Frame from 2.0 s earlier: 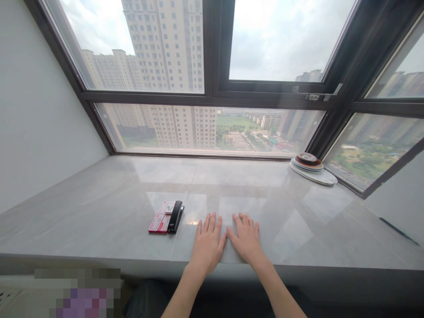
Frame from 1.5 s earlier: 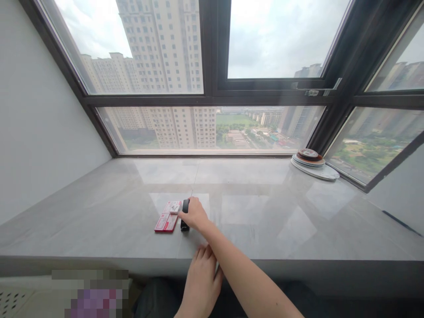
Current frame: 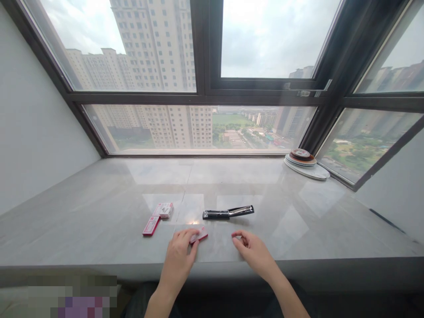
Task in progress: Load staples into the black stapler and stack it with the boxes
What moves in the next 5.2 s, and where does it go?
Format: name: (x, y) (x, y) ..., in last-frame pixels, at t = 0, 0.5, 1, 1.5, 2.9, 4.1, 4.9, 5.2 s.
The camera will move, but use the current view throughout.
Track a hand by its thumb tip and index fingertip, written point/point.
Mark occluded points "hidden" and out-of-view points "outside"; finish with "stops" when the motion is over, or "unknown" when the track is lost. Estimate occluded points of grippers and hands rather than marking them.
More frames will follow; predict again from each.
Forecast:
black stapler: (228, 213) (228, 213) (228, 213) (228, 213) (227, 218) (236, 216) (226, 224) (226, 224)
red staple box: (199, 234) (231, 234) (221, 234) (230, 236) (229, 237) (218, 233) (218, 236) (218, 236)
left hand: (196, 241)/(200, 230) (216, 240)/(217, 223) (216, 241)/(217, 223) (219, 232)/(220, 230) (211, 228)/(209, 221) (211, 242)/(228, 228) (190, 225)/(187, 215) (164, 229)/(156, 220)
right hand: (234, 238)/(233, 239) (242, 228)/(242, 230) (228, 230)/(225, 232) (237, 241)/(236, 232) (241, 219)/(241, 220) (234, 214)/(235, 214) (229, 225)/(226, 220) (228, 225)/(226, 219)

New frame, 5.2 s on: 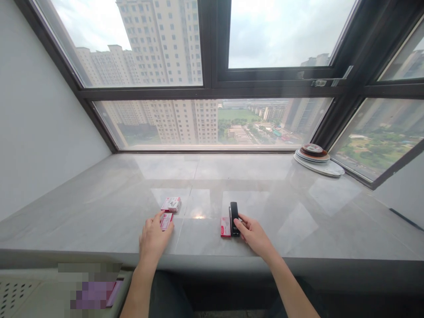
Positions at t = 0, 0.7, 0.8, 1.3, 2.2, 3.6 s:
black stapler: (234, 219) (234, 222) (234, 222) (234, 221) (234, 221) (250, 215)
red staple box: (225, 227) (225, 227) (225, 227) (225, 227) (225, 227) (244, 229)
red staple box: (165, 222) (226, 227) (226, 227) (226, 228) (226, 228) (244, 225)
red staple box: (166, 205) (166, 205) (166, 205) (166, 207) (226, 223) (243, 219)
small white patterned box: (174, 204) (174, 204) (174, 204) (174, 204) (174, 204) (237, 207)
left hand: (172, 222)/(165, 213) (229, 240)/(229, 220) (231, 242)/(230, 220) (168, 201)/(173, 194) (232, 240)/(230, 214) (241, 204)/(236, 206)
right hand: (236, 221)/(234, 215) (236, 223)/(232, 218) (236, 223)/(232, 218) (236, 224)/(235, 218) (235, 223)/(232, 218) (248, 234)/(244, 214)

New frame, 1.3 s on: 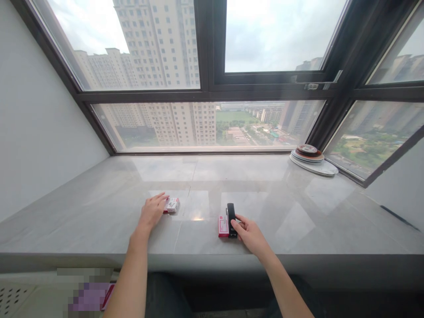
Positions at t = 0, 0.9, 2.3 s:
black stapler: (231, 220) (231, 220) (246, 213)
red staple box: (223, 231) (223, 231) (241, 226)
red staple box: (223, 224) (223, 224) (241, 223)
red staple box: (165, 207) (223, 222) (240, 217)
small white patterned box: (173, 205) (173, 205) (234, 206)
left hand: (167, 201)/(172, 195) (229, 238)/(227, 213) (238, 203)/(234, 205)
right hand: (234, 222)/(233, 217) (233, 221)/(230, 217) (245, 232)/(241, 213)

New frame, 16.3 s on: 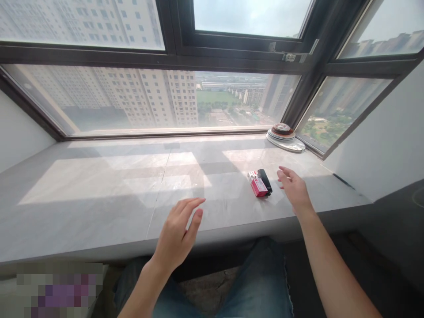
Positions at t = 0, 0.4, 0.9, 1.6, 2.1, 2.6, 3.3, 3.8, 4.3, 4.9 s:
black stapler: (265, 181) (253, 183) (219, 189) (229, 194) (229, 195) (205, 195) (215, 191) stops
red staple box: (260, 192) (260, 192) (260, 192) (260, 192) (185, 196) (203, 212) (203, 209) (199, 209) (193, 210) (207, 208)
red staple box: (259, 188) (259, 188) (196, 196) (161, 190) stops
red staple box: (259, 184) (259, 184) (195, 191) (150, 201) (149, 208) stops
small white patterned box: (252, 176) (252, 176) (192, 183) (195, 180) stops
right hand: (279, 174)/(279, 171) (252, 180)/(250, 180) (219, 186)/(219, 184) (231, 190)/(232, 187) (229, 195)/(232, 185) (202, 192)/(203, 190) (210, 203)/(213, 211) (202, 192)/(201, 197) (190, 205)/(191, 207) (218, 205)/(222, 211)

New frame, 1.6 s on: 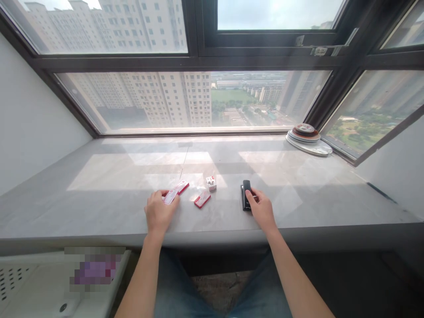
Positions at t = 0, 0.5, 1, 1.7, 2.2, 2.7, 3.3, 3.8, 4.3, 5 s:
black stapler: (246, 195) (246, 196) (222, 195) (232, 191) (232, 191) (232, 191) (232, 191) (222, 191) (219, 191) (231, 187)
red staple box: (203, 199) (202, 194) (219, 211) (219, 209) (216, 208) (211, 208) (224, 207) (227, 206) (218, 207) (181, 198)
left hand: (176, 195)/(170, 192) (211, 194)/(207, 183) (225, 215)/(226, 200) (213, 214)/(213, 206) (211, 214)/(213, 205) (210, 213)/(212, 203) (216, 206)/(216, 210) (221, 204)/(219, 201) (220, 212)/(218, 209) (187, 198)/(182, 185)
right hand: (249, 191)/(249, 189) (247, 197)/(249, 187) (219, 192)/(221, 190) (227, 203)/(230, 211) (219, 191)/(218, 197) (208, 203)/(209, 206) (235, 206)/(238, 212) (229, 186)/(228, 182) (221, 194)/(222, 189) (232, 187)/(235, 185)

